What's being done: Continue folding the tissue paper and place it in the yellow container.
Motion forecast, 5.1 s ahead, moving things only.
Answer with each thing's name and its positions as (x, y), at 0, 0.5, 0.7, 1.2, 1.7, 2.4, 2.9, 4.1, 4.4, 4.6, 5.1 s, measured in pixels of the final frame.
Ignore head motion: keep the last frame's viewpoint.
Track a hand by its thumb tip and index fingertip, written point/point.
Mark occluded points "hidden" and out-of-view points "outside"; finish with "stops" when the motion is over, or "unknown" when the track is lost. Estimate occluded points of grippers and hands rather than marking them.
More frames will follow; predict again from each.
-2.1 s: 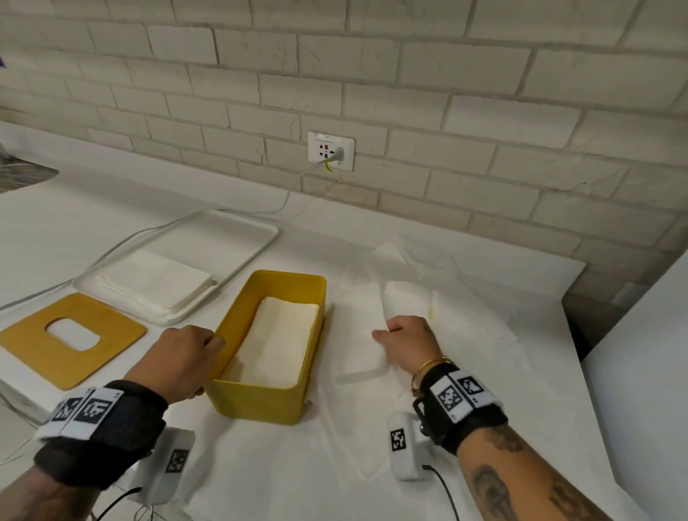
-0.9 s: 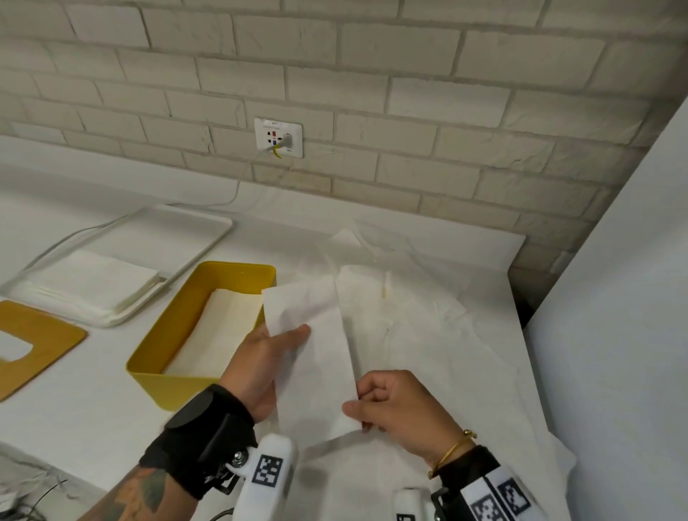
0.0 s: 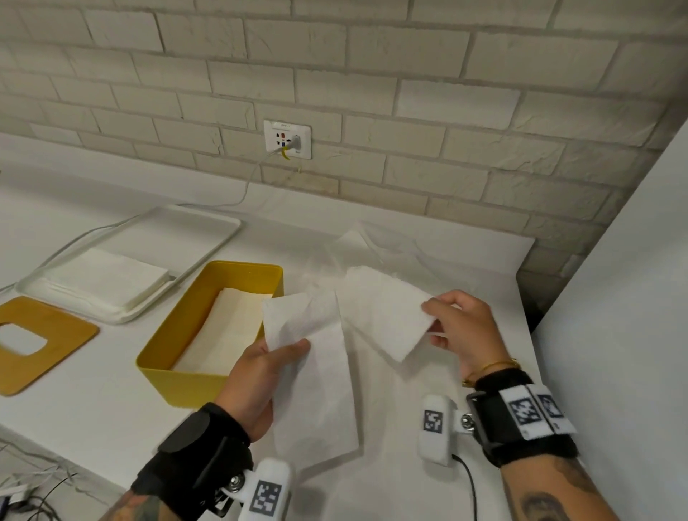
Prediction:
stack of folded white tissues: (314, 378) (320, 381) (327, 386) (342, 367) (341, 372) (334, 372) (340, 373) (337, 353) (343, 360) (343, 364) (340, 357)
white tissue sheet: (387, 309) (422, 369) (415, 350) (342, 363) (344, 371) hidden hidden hidden hidden hidden hidden
white tissue sheet: hidden hidden hidden hidden hidden (426, 367) (403, 342) hidden hidden hidden hidden
white tissue sheet: hidden hidden hidden hidden hidden hidden hidden (434, 330) (433, 337) (422, 335) (431, 290)
left hand: (307, 345)/(314, 328) (315, 349)/(324, 339) (319, 348)/(328, 337) (298, 308)/(340, 317) (316, 314)/(342, 321) (310, 314)/(326, 316) (325, 315)/(343, 312) (321, 304)/(337, 306) (330, 317)/(346, 320) (329, 322)/(343, 323) (323, 314)/(335, 311)
right hand: (423, 306)/(428, 311) (398, 336)/(418, 337) (395, 326)/(401, 323) (349, 342)/(354, 325) (345, 344)/(358, 320) (434, 369)/(455, 357) (423, 339)/(406, 312) (430, 355)/(437, 343) (455, 330)/(461, 322) (434, 318)/(444, 306) (451, 248)/(461, 254)

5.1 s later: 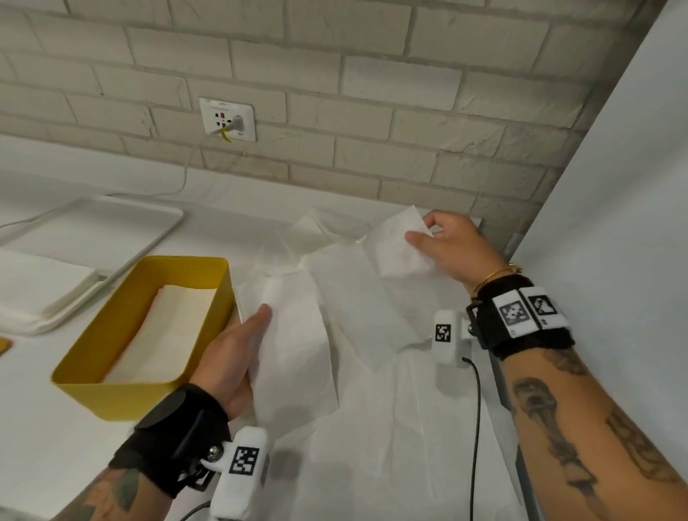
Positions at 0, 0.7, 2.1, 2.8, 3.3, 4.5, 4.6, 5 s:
stack of folded white tissues: (290, 349) (320, 345) (294, 341) (295, 350) (296, 349) (295, 363) (295, 363) (302, 363)
white tissue sheet: (382, 274) (330, 333) hidden hidden hidden hidden hidden hidden
white tissue with yellow stain: (344, 276) (344, 276) (344, 276) (356, 282) (367, 217) (352, 345) (347, 351) (318, 361)
left hand: (270, 306)/(284, 302) (290, 306)/(317, 311) (267, 292)/(285, 291) (268, 301)/(284, 299) (272, 304)/(286, 303) (282, 329)/(287, 315) (280, 325)/(287, 314) (275, 320)/(287, 314)
right hand: (398, 230)/(409, 236) (334, 280)/(339, 288) (328, 363)/(336, 331) (383, 264)/(390, 263) (390, 169)/(385, 168) (365, 316)/(359, 291) (356, 316)/(354, 298) (308, 375)/(301, 327)

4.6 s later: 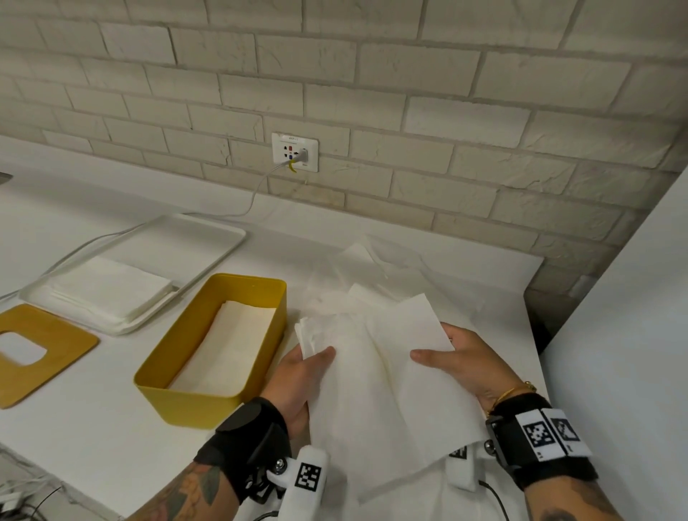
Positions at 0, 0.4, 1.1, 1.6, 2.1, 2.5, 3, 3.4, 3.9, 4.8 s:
stack of folded white tissues: (344, 392) (352, 393) (354, 374) (352, 377) (334, 347) (317, 331) (320, 341) (352, 350) (374, 371) (361, 337)
white tissue with yellow stain: (398, 387) (368, 393) (373, 368) (355, 377) (336, 347) (320, 331) (323, 341) hidden hidden hidden
white tissue sheet: hidden hidden hidden hidden hidden (409, 393) (412, 381) (389, 357) (380, 371) hidden
left hand: (332, 352)/(339, 342) (328, 346)/(339, 341) (314, 322)/(327, 326) (303, 311)/(348, 328) (315, 301)/(330, 304) (292, 288)/(309, 292) (300, 298)/(317, 305) (350, 306)/(364, 310) (360, 305)/(384, 316) (334, 280)/(360, 286)
right hand: (409, 352)/(407, 333) (359, 409)/(354, 357) (412, 340)/(417, 331) (369, 346)/(372, 342) (366, 408)/(375, 396) (413, 334)/(419, 335) (416, 333)/(428, 325) (377, 318)/(380, 309) (357, 301)/(362, 300) (381, 342)/(390, 319)

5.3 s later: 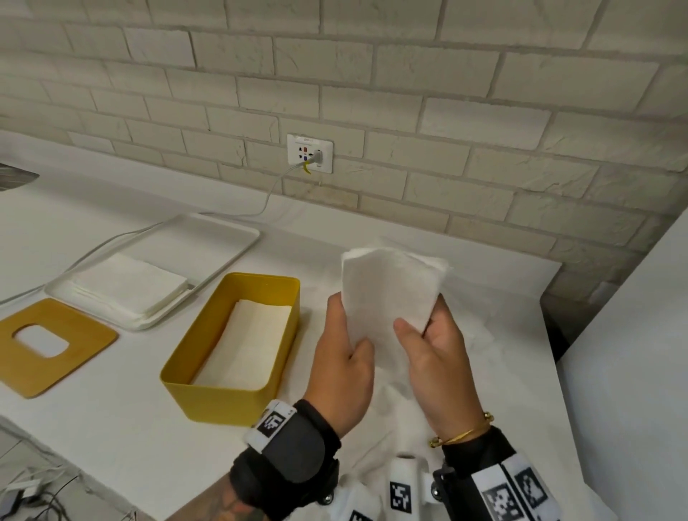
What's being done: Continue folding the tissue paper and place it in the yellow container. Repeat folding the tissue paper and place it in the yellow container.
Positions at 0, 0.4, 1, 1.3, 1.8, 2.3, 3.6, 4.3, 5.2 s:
stack of folded white tissues: (389, 301) (382, 307) (336, 293) (242, 309) (217, 337) (206, 340) (219, 332) stops
stack of folded white tissues: hidden hidden hidden hidden hidden hidden (376, 328) (400, 340) (299, 333)
left hand: (361, 343)/(368, 300) (361, 355)/(363, 311) (212, 284)/(213, 270) (190, 327)/(187, 354) (190, 336)/(173, 371) (192, 335)/(180, 370) (163, 323)/(159, 352) (298, 348)/(307, 350) (280, 281)/(305, 283)
right hand: (397, 321)/(397, 292) (396, 332)/(391, 311) (364, 298)/(354, 281) (280, 307)/(278, 275) (248, 327)/(261, 277) (232, 341)/(238, 334) (386, 319)/(392, 326) (404, 307)/(411, 303) (351, 425)/(351, 381)

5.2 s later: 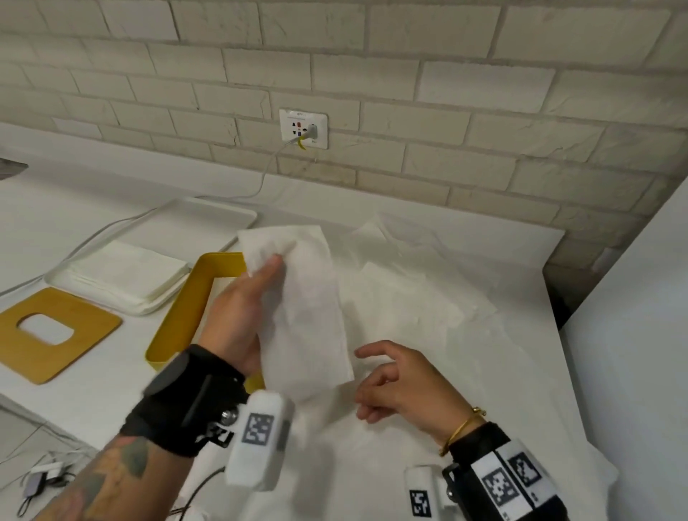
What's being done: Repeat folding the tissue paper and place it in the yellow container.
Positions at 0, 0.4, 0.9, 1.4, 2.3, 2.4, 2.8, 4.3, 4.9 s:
stack of folded white tissues: (301, 309) (278, 309) (274, 320) (314, 340) (354, 358) (356, 359) (352, 360) (330, 348) (348, 344)
white tissue sheet: hidden (355, 397) (371, 386) (421, 384) (354, 358) (355, 359) hidden hidden hidden
white tissue sheet: hidden hidden hidden hidden hidden hidden hidden (427, 330) (353, 344)
left hand: (280, 258)/(305, 260) (247, 260)/(279, 261) (243, 273)/(273, 271) (292, 291)/(321, 292) (308, 300)/(356, 309) (299, 299)/(352, 308) (332, 316)/(355, 320) (310, 304)/(329, 304) (325, 300)/(363, 303)
right hand: (357, 397)/(356, 356) (337, 362)/(359, 342) (363, 351)/(373, 352) (400, 360)/(405, 354) (370, 337)/(362, 347) (371, 338)/(361, 346) (360, 349)/(360, 342) (438, 294)/(417, 270) (375, 322)/(363, 302)

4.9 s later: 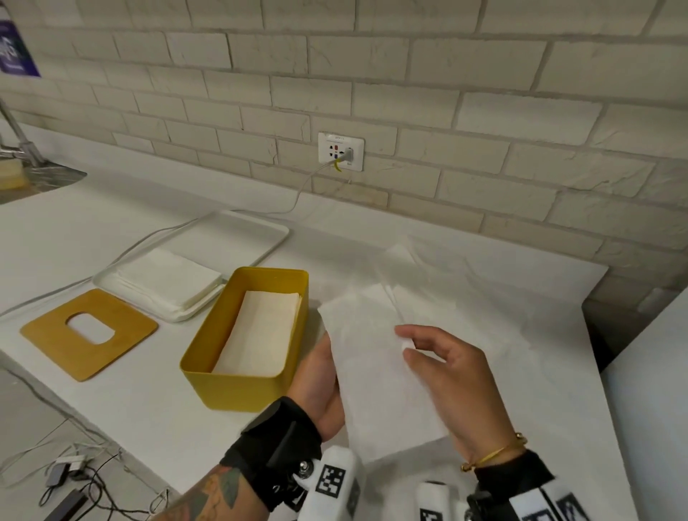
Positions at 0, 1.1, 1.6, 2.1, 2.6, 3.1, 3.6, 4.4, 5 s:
stack of folded white tissues: (376, 371) (373, 369) (374, 363) (340, 313) (290, 308) (337, 339) (376, 337) (374, 350) (334, 318)
white tissue sheet: hidden hidden hidden hidden (416, 357) (423, 344) (379, 334) hidden hidden
left hand: (356, 324)/(394, 329) (341, 317)/(374, 325) (360, 309)/(382, 312) (328, 268)/(345, 274) (269, 262)/(284, 260) (324, 286)/(343, 290) (367, 298)/(384, 296) (354, 297)/(375, 300) (313, 272)/(337, 276)
right hand: (405, 350)/(395, 329) (402, 360)/(391, 343) (389, 337)/(390, 330) (385, 396)/(386, 394) (394, 377)/(423, 360) (428, 304)/(435, 288) (396, 308)/(402, 289) (379, 328)/(395, 313) (439, 376)/(442, 374)

